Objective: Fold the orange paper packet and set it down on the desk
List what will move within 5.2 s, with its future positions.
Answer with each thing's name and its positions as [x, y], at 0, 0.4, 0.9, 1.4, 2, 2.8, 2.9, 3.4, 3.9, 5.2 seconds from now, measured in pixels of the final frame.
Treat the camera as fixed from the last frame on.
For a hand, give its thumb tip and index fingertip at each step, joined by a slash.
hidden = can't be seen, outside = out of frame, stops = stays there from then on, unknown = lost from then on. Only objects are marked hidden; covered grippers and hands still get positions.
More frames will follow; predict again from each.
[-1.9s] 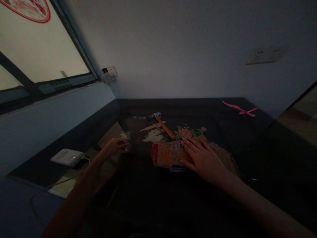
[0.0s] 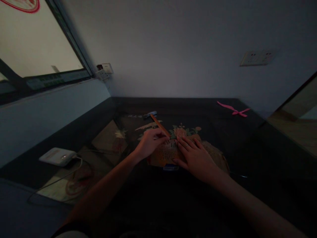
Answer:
small metal nail: [169, 141] [128, 137] [119, 151] [125, 150] hidden hidden hidden hidden hidden hidden
small metal nail: hidden hidden hidden hidden hidden [175, 143] [174, 143] [125, 148] [124, 154] hidden
left hand: [169, 137]/[167, 141] [129, 133]/[128, 133] [115, 151]/[114, 152] [120, 150]/[119, 150] [136, 140]/[139, 139] [176, 141]/[176, 143] [174, 136]/[174, 138] [124, 147]/[123, 146] [119, 159]/[121, 156] [180, 143]/[182, 143]

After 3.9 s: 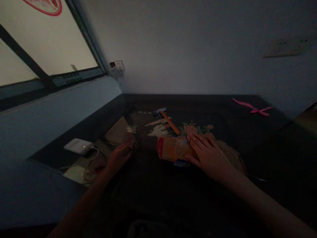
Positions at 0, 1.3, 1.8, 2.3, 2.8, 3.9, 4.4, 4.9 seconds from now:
orange paper packet with blue label: [186, 149] [186, 149] [186, 149] [186, 149] [186, 149] [188, 149] [186, 148] [175, 136]
small metal nail: hidden [191, 140] [141, 137] [129, 147] [127, 150] hidden hidden hidden
left hand: [130, 152]/[132, 150] [192, 140]/[193, 140] [141, 130]/[139, 131] [126, 148]/[125, 147] [124, 149]/[125, 147] [183, 165]/[186, 144] [182, 165]/[184, 145] [167, 149]/[167, 133]
right hand: [184, 155]/[187, 139] [183, 156]/[187, 140] [183, 155]/[186, 139] [184, 155]/[187, 139] [184, 155]/[187, 139] [195, 162]/[190, 139] [194, 160]/[190, 140] [189, 156]/[188, 134]

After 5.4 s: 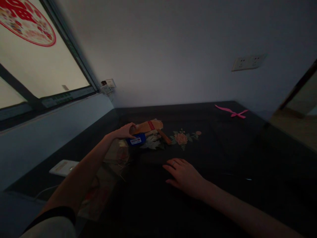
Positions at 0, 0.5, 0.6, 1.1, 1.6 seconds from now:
left hand: [137, 139]/[136, 129] [137, 134]/[136, 125] [144, 128]/[140, 123] [187, 202]/[176, 201] [189, 210]/[178, 205]
right hand: [167, 181]/[163, 167] [169, 179]/[169, 171] [170, 177]/[169, 170] [174, 168]/[181, 180] [172, 175]/[181, 188]

